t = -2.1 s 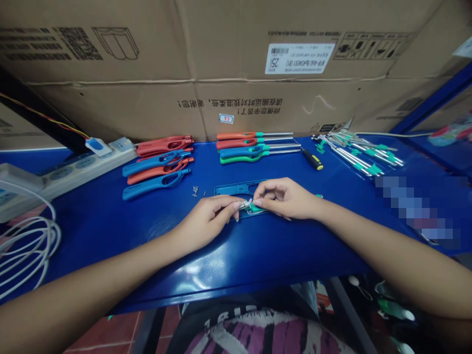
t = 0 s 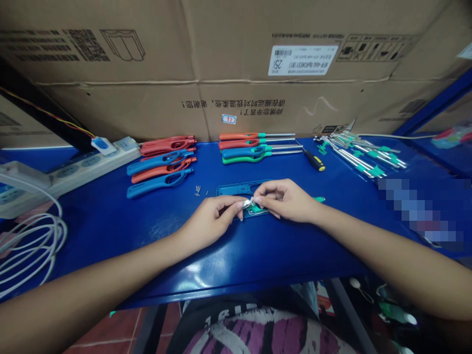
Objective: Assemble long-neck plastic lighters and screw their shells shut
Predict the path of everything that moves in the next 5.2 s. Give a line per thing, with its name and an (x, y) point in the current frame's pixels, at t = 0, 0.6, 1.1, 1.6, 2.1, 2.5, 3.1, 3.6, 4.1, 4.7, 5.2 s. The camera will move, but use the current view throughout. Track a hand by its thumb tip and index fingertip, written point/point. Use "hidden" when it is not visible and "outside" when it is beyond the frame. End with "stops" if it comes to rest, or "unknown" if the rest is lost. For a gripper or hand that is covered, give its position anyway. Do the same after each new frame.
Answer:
left hand: (246, 204)/(248, 217) (247, 204)/(249, 217) (247, 204)/(251, 215) (246, 205)/(250, 213) (236, 211)/(237, 215) (234, 221)/(238, 215) (233, 217)/(238, 215) (235, 217)/(240, 216) (234, 216)/(241, 217) (235, 216)/(240, 216) (237, 221)/(253, 213)
right hand: (251, 201)/(255, 204) (250, 197)/(257, 200) (251, 199)/(257, 201) (251, 199)/(256, 202) (254, 186)/(255, 190) (259, 204)/(248, 201) (265, 232)/(244, 223) (265, 215)/(264, 210) (263, 214)/(264, 210) (264, 211)/(263, 211) (267, 210)/(262, 211)

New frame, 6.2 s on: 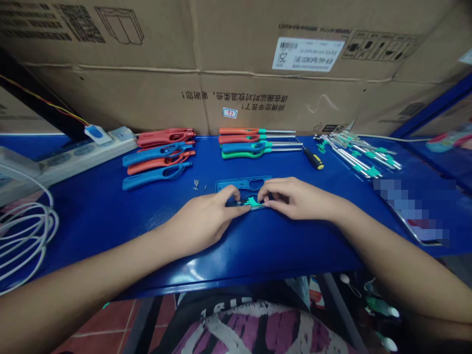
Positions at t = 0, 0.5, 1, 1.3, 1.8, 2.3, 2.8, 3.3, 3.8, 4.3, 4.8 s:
blue lighter shell cover: (243, 184) (243, 184) (247, 182) (249, 181) (250, 196) (247, 192) (246, 203) stops
left hand: (233, 214)/(252, 210) (234, 215)/(252, 210) (236, 215)/(251, 207) (232, 195)/(243, 178) (233, 205)/(241, 194) (236, 201)/(245, 189) (233, 213)/(238, 202) (233, 217)/(235, 205) (233, 215)/(236, 202) (231, 216)/(232, 205) (239, 208)/(237, 203)
right hand: (266, 204)/(259, 205) (266, 206)/(262, 200) (271, 186)/(269, 185) (267, 181)/(269, 180) (263, 202)/(255, 192) (266, 189)/(249, 186) (259, 209)/(248, 194) (256, 212)/(247, 196) (255, 211)/(247, 195) (254, 211)/(246, 194) (260, 206)/(259, 201)

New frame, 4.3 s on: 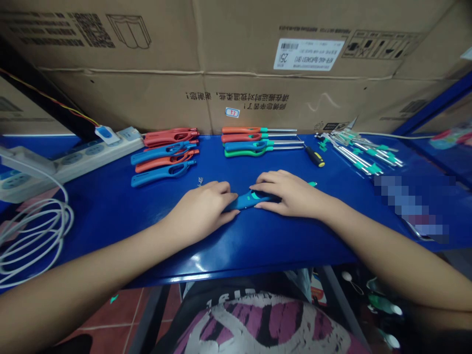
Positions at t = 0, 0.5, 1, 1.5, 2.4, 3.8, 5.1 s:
blue lighter body with metal neck and green trigger: (251, 203) (252, 199) (255, 184) (254, 202) (250, 191) (249, 189) (260, 200)
blue lighter shell cover: (247, 200) (249, 196) (252, 180) (250, 199) (247, 189) (243, 189) (253, 200)
black and yellow screwdriver: (314, 156) (314, 156) (314, 156) (314, 156) (314, 156) (314, 156) (329, 128)
left hand: (235, 211)/(236, 201) (242, 203)/(240, 199) (239, 190)/(240, 185) (246, 210)/(245, 199) (234, 198)/(238, 190) (237, 199)/(240, 196) (231, 210)/(241, 198)
right hand: (257, 207)/(249, 191) (262, 201)/(261, 197) (273, 186)/(273, 182) (262, 202)/(263, 196) (262, 195)/(259, 185) (272, 186)/(268, 184) (323, 132)/(323, 127)

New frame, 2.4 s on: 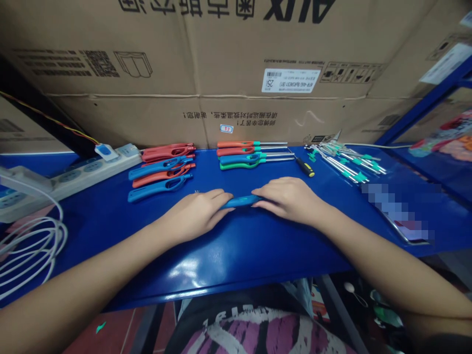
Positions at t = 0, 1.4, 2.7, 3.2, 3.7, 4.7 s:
blue lighter body with metal neck and green trigger: (245, 203) (244, 201) (256, 211) (257, 219) (268, 216) (269, 215)
blue lighter shell cover: (242, 201) (238, 201) (248, 211) (250, 219) (260, 216) (260, 215)
black and yellow screwdriver: (305, 166) (305, 166) (314, 143) (228, 184) (271, 164) (267, 170)
small silver screw: hidden hidden (204, 197) (204, 199) (238, 200) (242, 211)
left hand: (230, 210)/(233, 202) (232, 211)/(235, 208) (227, 222)/(236, 210) (239, 231)/(247, 216) (248, 231)/(257, 211) (242, 215)/(243, 219)
right hand: (256, 206)/(253, 196) (265, 198)/(261, 195) (310, 146)/(309, 141) (235, 183)/(232, 182) (284, 139)/(275, 153) (278, 149)/(272, 160)

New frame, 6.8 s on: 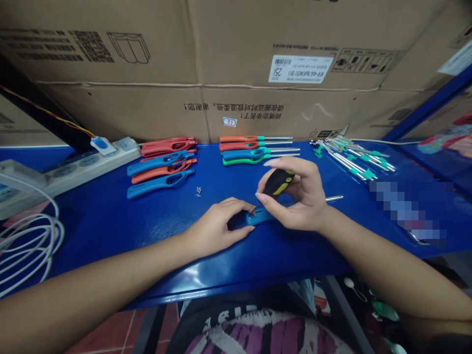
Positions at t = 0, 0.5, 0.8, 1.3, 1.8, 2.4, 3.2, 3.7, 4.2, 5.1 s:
black and yellow screwdriver: (277, 184) (280, 187) (281, 186) (280, 191) (281, 193) (280, 194) (258, 175) (263, 182) (263, 185) (269, 185)
right hand: (260, 200)/(269, 164) (264, 204)/(275, 170) (266, 201)/(277, 169) (266, 206)/(279, 174) (266, 207)/(280, 178) (267, 208)/(279, 178) (251, 189)/(245, 154) (255, 192)/(243, 167) (266, 193)/(243, 162) (271, 190)/(249, 160)

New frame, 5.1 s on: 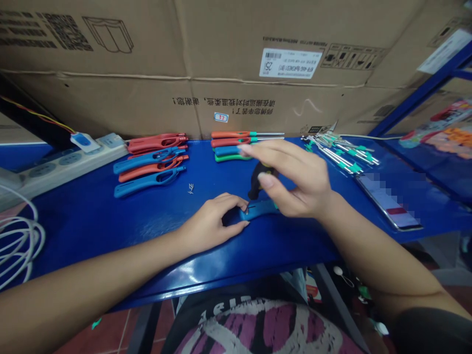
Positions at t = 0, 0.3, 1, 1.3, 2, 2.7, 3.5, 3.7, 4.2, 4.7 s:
right hand: (261, 183)/(238, 154) (265, 185)/(238, 159) (261, 179)/(239, 156) (250, 188)/(240, 154) (247, 192)/(245, 164) (255, 187)/(244, 160) (256, 182)/(238, 160) (264, 176)/(237, 153) (252, 194)/(245, 170) (262, 179)/(238, 163)

